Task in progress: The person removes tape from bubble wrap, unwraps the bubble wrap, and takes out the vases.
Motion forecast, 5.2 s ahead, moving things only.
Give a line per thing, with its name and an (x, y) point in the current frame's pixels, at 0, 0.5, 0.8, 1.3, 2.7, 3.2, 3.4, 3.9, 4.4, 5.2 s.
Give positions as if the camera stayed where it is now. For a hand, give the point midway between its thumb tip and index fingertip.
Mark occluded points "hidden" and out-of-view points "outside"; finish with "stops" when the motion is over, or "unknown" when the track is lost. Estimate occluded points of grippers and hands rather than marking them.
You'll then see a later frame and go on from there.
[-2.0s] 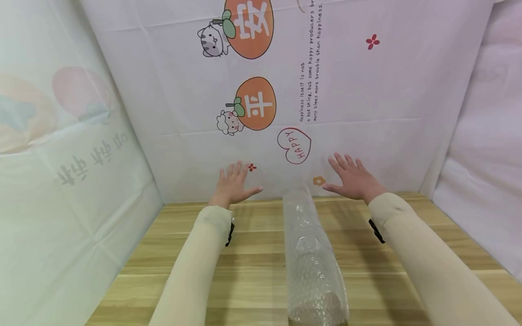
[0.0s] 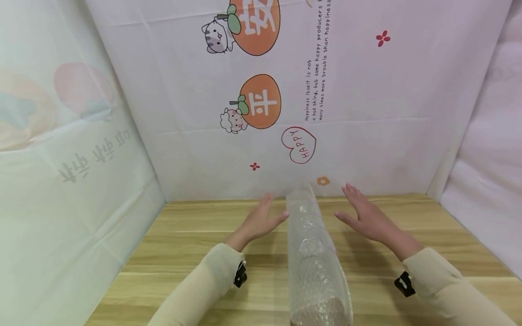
left hand: (285, 203) (293, 213) (300, 217) (301, 218) (304, 222) unknown
right hand: (345, 201) (342, 210) (342, 217) (340, 226) (336, 244) stops

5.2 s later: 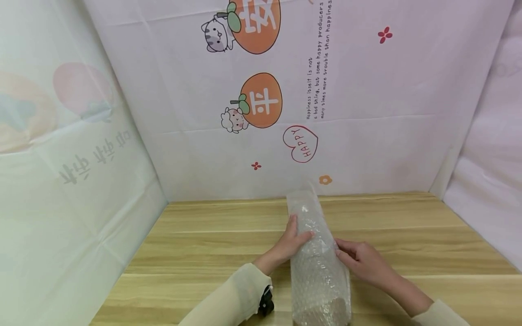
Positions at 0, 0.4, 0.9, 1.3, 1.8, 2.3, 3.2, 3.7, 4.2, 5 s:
right hand: (338, 245) (340, 244) (341, 243) (341, 235) (334, 227) (332, 227) (333, 218) (328, 212) (324, 213) (324, 215)

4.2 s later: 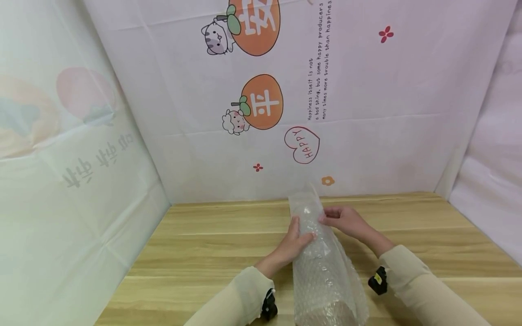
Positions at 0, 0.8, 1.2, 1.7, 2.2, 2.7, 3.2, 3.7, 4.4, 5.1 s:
right hand: (326, 215) (326, 216) (327, 217) (327, 216) (329, 215) (330, 215) (330, 206) (323, 202) (321, 204) (322, 207)

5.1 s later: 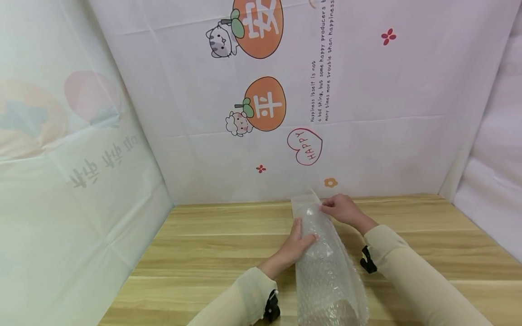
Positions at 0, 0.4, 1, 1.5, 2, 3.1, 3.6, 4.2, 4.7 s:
right hand: (325, 208) (326, 210) (329, 211) (331, 210) (333, 209) (336, 208) (342, 209) (349, 219) (356, 226)

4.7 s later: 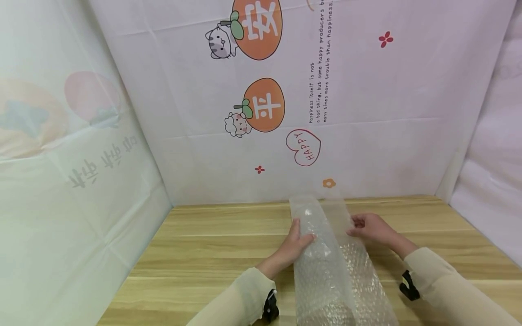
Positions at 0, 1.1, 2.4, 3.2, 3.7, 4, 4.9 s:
right hand: (354, 226) (357, 233) (346, 245) (347, 245) unknown

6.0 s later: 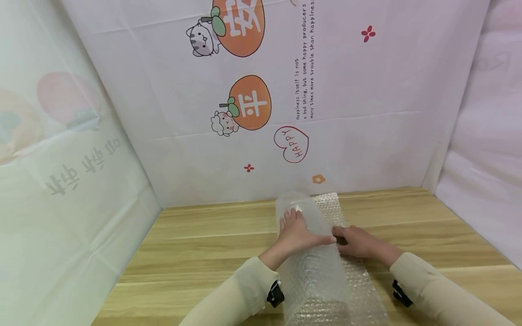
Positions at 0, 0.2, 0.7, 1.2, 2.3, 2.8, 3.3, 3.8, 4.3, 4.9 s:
clear bubble wrap sheet: (321, 259) (321, 259) (319, 259) (316, 259) (313, 259) (311, 260) (311, 260) (309, 261) (304, 261) (300, 262)
left hand: (319, 222) (318, 224) (311, 222) (298, 221) (290, 225) (288, 227) (292, 231) (284, 227) (270, 226) (256, 233)

